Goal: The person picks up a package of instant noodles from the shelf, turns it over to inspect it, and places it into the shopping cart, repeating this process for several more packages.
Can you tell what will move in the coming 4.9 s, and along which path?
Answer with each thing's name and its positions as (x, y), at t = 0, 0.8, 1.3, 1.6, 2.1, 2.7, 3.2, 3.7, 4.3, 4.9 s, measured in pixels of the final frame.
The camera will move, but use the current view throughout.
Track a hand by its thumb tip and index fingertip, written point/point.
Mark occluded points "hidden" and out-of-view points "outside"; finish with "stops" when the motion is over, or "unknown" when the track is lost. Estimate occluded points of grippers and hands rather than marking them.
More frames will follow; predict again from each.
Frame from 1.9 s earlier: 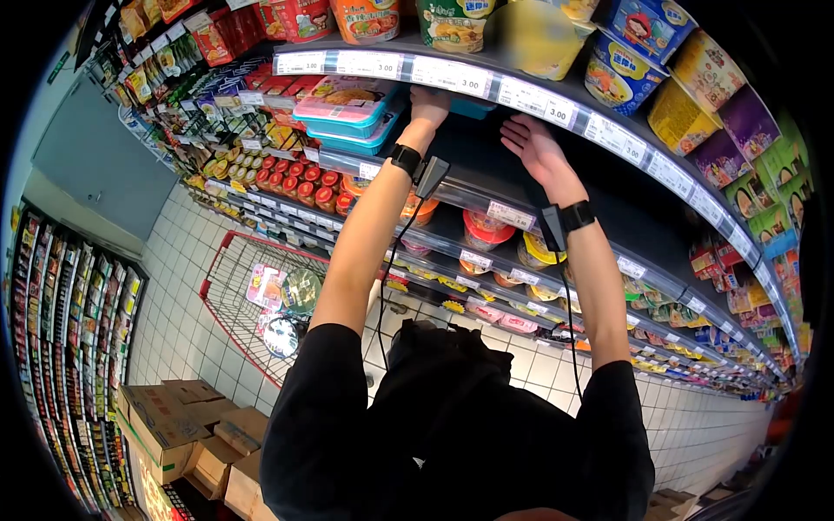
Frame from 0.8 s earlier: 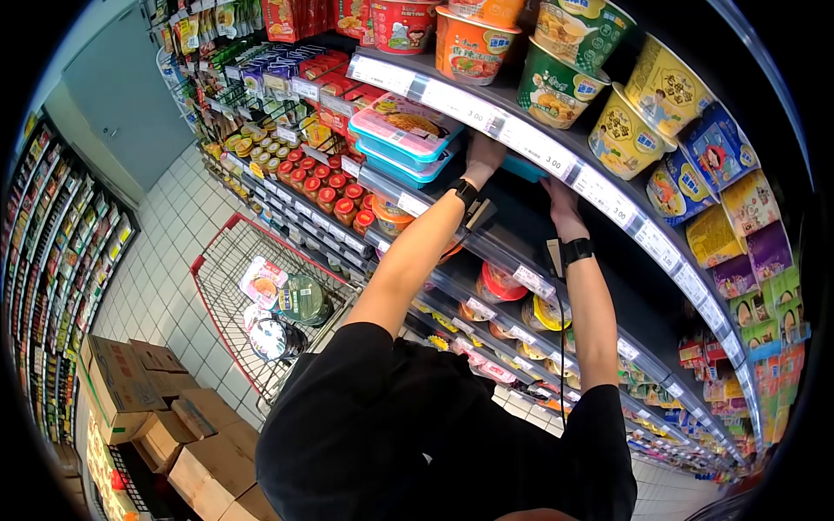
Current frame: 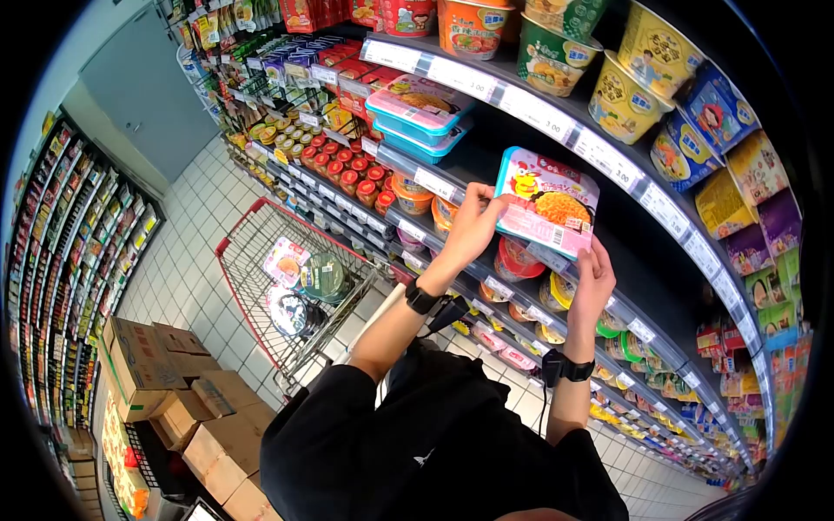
pink and blue instant noodle box: (547, 201) (454, 344) (383, 395) (299, 430) (235, 430) (210, 357) (229, 316) (251, 269) (277, 247) (281, 252)
left hand: (505, 194)/(495, 194) (397, 369)/(395, 367) (320, 416)/(317, 415) (246, 446)/(245, 446) (192, 443)/(194, 444) (169, 364)/(170, 365) (191, 314)/(191, 313) (221, 256)/(221, 255) (250, 233)/(250, 231) (252, 236)/(254, 231)
right hand: (585, 246)/(588, 232) (497, 393)/(508, 369) (417, 435)/(422, 425) (320, 462)/(320, 454) (246, 454)/(244, 447) (217, 375)/(220, 369) (234, 330)/(239, 325) (247, 281)/(255, 278) (267, 249)/(284, 255) (273, 254)/(292, 260)

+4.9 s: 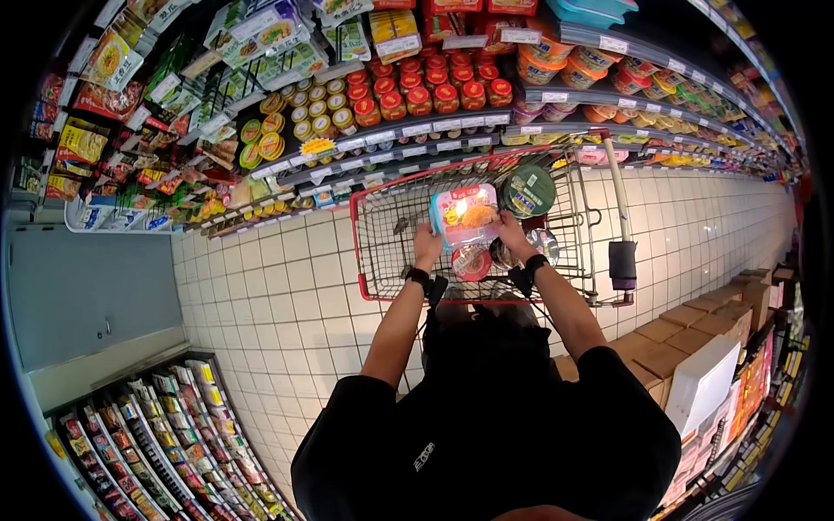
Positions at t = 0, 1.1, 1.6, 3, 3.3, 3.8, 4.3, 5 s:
left hand: (440, 227)/(430, 223) (545, 237)/(545, 225) (656, 295)/(656, 283) (733, 232)/(732, 222) (732, 213)/(730, 203) (735, 206)/(730, 196) (716, 153)/(707, 141) (629, 7)/outside
right hand: (487, 218)/(499, 208) (626, 281)/(623, 257) (695, 358)/(701, 340) (760, 278)/(759, 262) (762, 245)/(759, 228) (764, 212)/(758, 199) (749, 166)/(742, 153) (703, 60)/(688, 36)

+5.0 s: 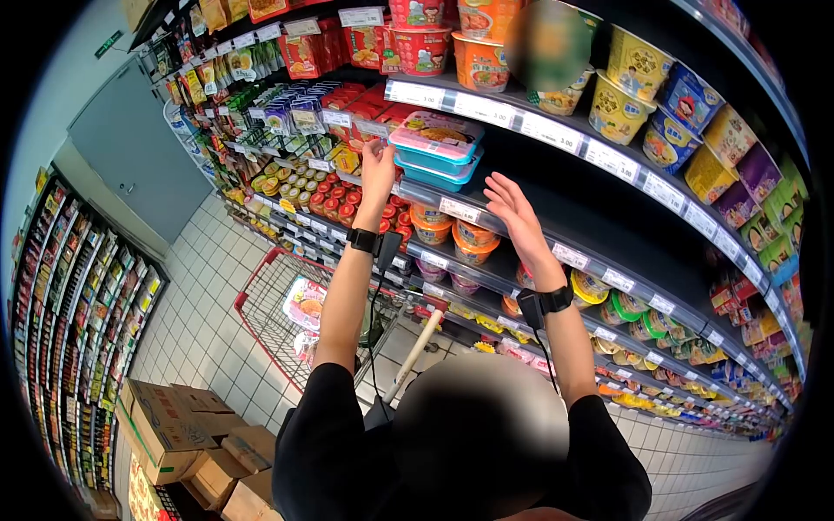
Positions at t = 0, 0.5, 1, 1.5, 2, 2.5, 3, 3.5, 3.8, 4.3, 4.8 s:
pink and blue instant noodle box: (437, 135) (439, 142) (443, 171) (463, 319) (453, 426) (422, 440) (315, 393) (305, 361) (315, 362) stops
left hand: (392, 141)/(378, 136) (400, 141)/(392, 139) (408, 191)/(394, 177) (424, 371)/(403, 346) (419, 471)/(407, 439) (385, 481)/(372, 452) (272, 416)/(265, 388) (268, 365)/(270, 343) (282, 367)/(284, 346) (279, 366)/(280, 350) (275, 361)/(275, 345)
right hand: (494, 199)/(493, 172) (466, 169)/(475, 151) (495, 226)/(497, 189) (527, 369)/(518, 338) (504, 457)/(497, 443) (468, 470)/(461, 456) (337, 422)/(335, 409) (304, 380)/(311, 374) (307, 377)/(317, 374) stops

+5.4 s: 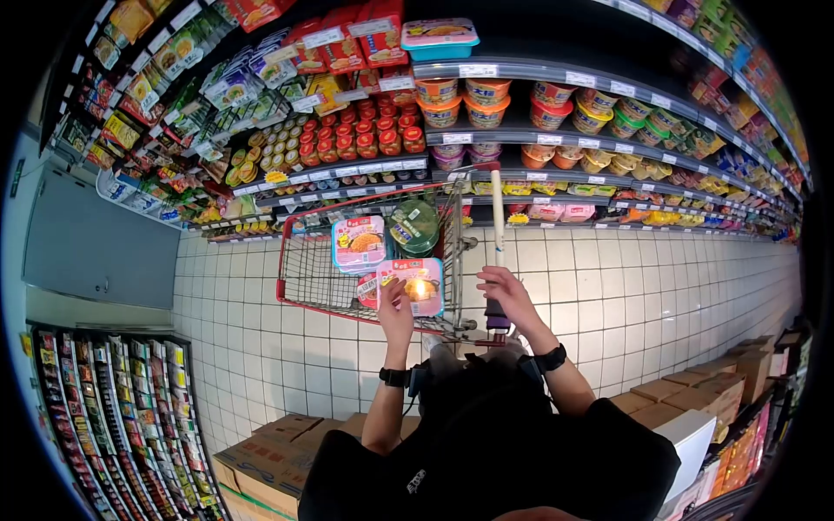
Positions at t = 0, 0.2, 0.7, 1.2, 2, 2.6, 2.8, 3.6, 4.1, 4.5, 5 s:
pink and blue instant noodle box: (439, 36) (439, 36) (439, 36) (439, 36) (439, 36) (442, 35) (446, 34) (551, 157) (589, 263) (596, 288) (515, 301)
left hand: (404, 290)/(397, 276) (454, 284)/(447, 269) (559, 268)/(553, 253) (571, 218)/(563, 208) (432, 39)/(414, 41) (416, 37)/(401, 42) (423, 36)/(414, 37) (541, 177)/(520, 161) (582, 296)/(565, 283) (588, 322)/(572, 309) (500, 341)/(483, 325)
right hand: (489, 286)/(484, 267) (551, 283)/(545, 265) (664, 270)/(657, 257) (668, 237)/(660, 225) (552, 56)/(541, 48) (488, 37)/(485, 28) (491, 32)/(483, 28) (612, 156)/(592, 148) (648, 260)/(630, 247) (655, 287)/(637, 276) (579, 300)/(561, 286)

